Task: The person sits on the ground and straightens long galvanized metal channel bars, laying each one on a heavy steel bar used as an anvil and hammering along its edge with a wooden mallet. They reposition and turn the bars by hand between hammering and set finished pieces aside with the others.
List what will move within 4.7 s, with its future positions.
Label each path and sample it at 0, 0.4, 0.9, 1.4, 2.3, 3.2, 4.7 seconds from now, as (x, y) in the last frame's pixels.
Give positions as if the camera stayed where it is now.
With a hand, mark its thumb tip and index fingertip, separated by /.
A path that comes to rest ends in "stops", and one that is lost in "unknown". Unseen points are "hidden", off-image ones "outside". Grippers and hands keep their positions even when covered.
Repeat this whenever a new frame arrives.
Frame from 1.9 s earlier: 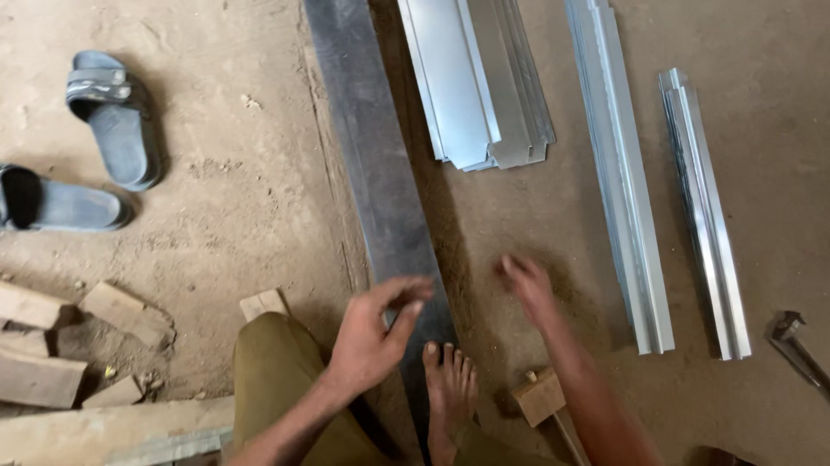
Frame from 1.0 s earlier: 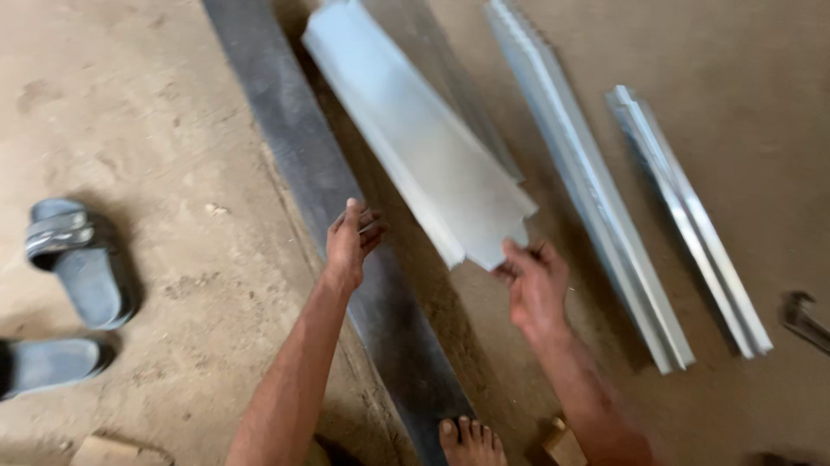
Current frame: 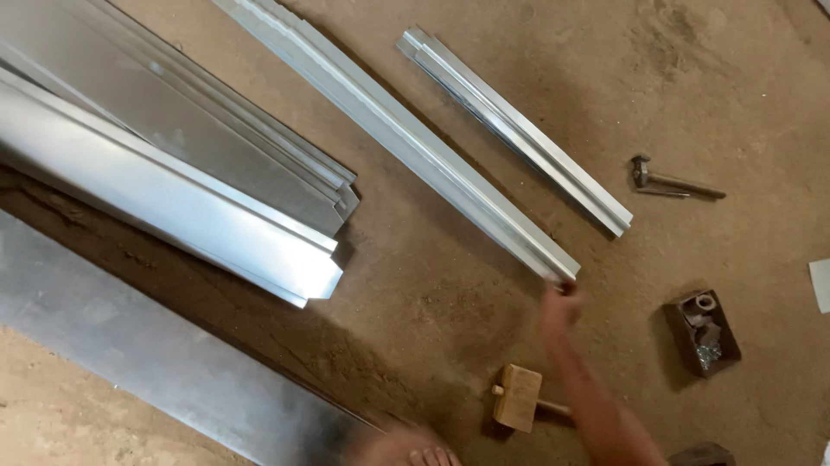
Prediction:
long galvanized channel bar: (428, 162) (436, 162) (427, 151) (425, 147) (388, 243) (162, 337) (260, 378)
left hand: (409, 400)/(386, 353) (405, 434)/(396, 422) (327, 390)/(323, 377) (311, 358)/(307, 353) (380, 201)/(359, 203) (190, 275)/(91, 295) (366, 355)/(336, 387)
right hand: (540, 272)/(548, 273) (541, 283)/(552, 248) (568, 259)/(586, 257) (527, 241)/(556, 238) (446, 407)/(459, 383) (354, 425)/(360, 366) (547, 434)/(550, 413)

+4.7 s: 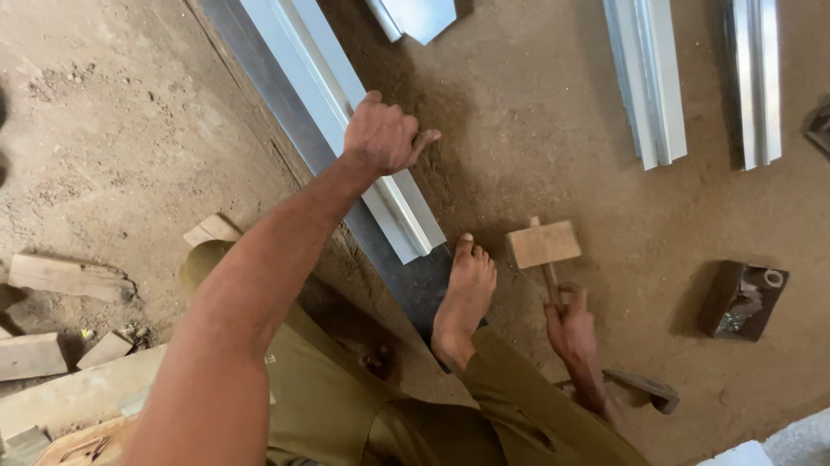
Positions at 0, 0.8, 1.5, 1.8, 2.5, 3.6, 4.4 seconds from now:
long galvanized channel bar: (331, 88) (337, 91) (311, 50) outside outside outside outside
wooden mallet: (546, 252) (699, 301) (539, 169) outside outside outside outside
left hand: (435, 136)/(390, 153) (434, 137)/(395, 153) (429, 97)/(404, 91) outside outside outside outside
right hand: (549, 304)/(561, 291) (596, 330)/(570, 317) (535, 241)/(531, 249) (476, 63)/(473, 98) outside outside outside

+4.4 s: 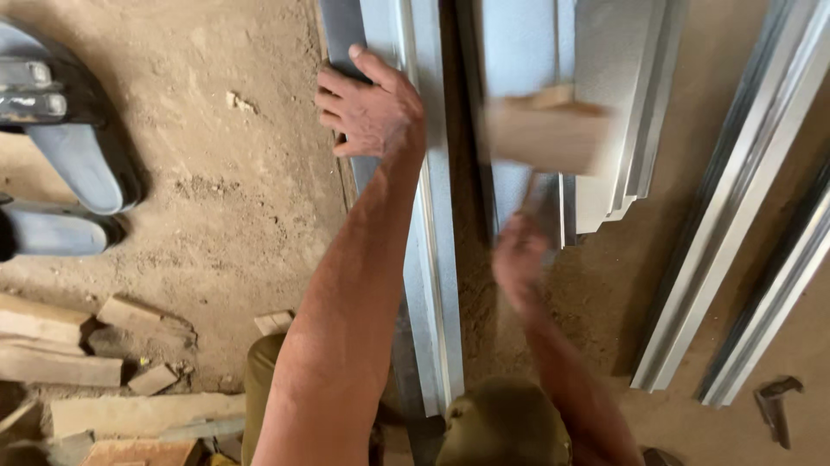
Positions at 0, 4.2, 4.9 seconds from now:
long galvanized channel bar: (424, 175) (426, 271) (507, 324)
wooden mallet: (546, 140) (535, 387) (540, 428)
left hand: (355, 49)/(324, 72) (478, 263)/(483, 260) unknown
right hand: (532, 227)/(524, 234) (513, 411)/(524, 414) (435, 363)/(482, 325)

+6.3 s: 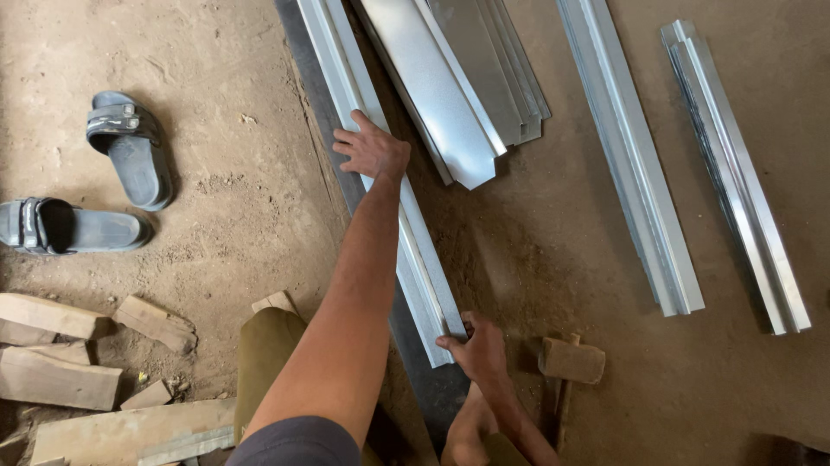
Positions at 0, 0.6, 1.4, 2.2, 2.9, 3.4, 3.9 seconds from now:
long galvanized channel bar: (385, 175) (396, 217) (404, 232) (383, 183) (370, 142) stops
wooden mallet: (571, 366) (570, 372) (604, 353) (549, 277) outside outside outside
left hand: (393, 153)/(353, 117) (465, 268)/(427, 271) (469, 262)/(434, 274) (355, 70)/(309, 66) (315, 65)/(300, 106) stops
right hand: (436, 340)/(455, 322) (555, 429)/(577, 433) (538, 426)/(546, 432) (554, 331)/(544, 346) (393, 2)/(394, 36) (426, 30)/(417, 60) (450, 98)/(443, 113)

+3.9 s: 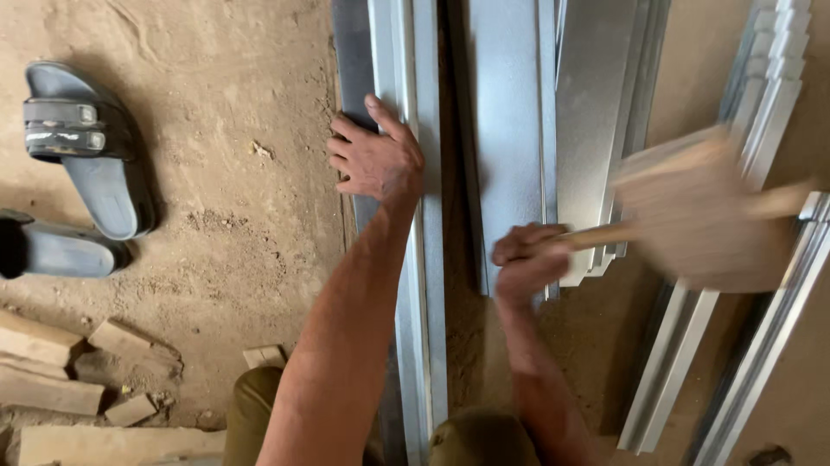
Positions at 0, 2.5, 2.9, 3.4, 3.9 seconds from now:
long galvanized channel bar: (416, 214) hidden hidden hidden (417, 322)
wooden mallet: (694, 217) (537, 443) (589, 430) outside outside
right hand: (534, 226)/(518, 240) (513, 455)/(506, 457) outside outside (487, 452)/(502, 438)

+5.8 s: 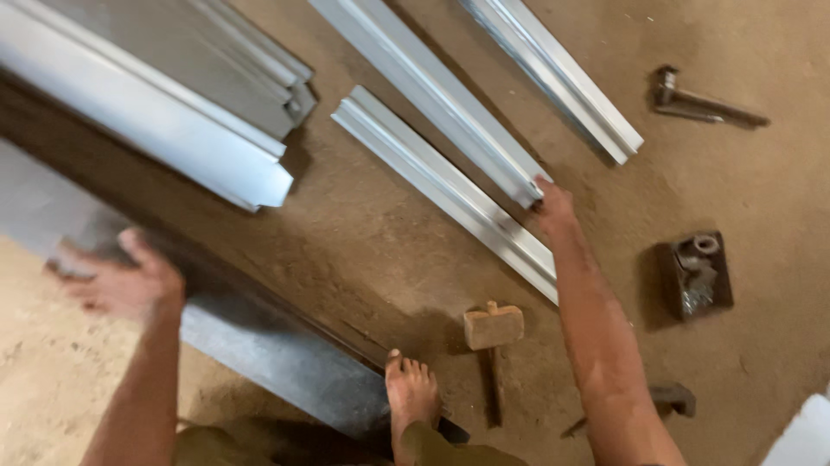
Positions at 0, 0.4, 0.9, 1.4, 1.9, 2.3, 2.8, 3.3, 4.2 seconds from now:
long galvanized channel bar: (434, 93) (352, 112) (135, 213) (115, 264) (146, 283) (205, 309) (212, 315) (208, 312) (159, 234)
wooden mallet: (494, 333) (494, 333) (494, 333) (494, 333) (494, 333) (496, 324) (461, 332) (522, 364) (195, 120)
left hand: (132, 229)/(60, 239) (313, 84)/(310, 96) (182, 215)/(162, 201) (151, 196)/(47, 198) (172, 205)/(58, 200) (322, 295)/(302, 312) (324, 280)/(301, 307) (326, 282)/(305, 313) outside
right hand: (536, 171)/(534, 176) (470, 267)/(483, 249) (319, 381)/(336, 318) (324, 371)/(340, 316) (349, 371)/(360, 327) (481, 373)/(498, 359) (493, 381)/(500, 379) (477, 372)/(488, 386) (247, 181)/(260, 203)

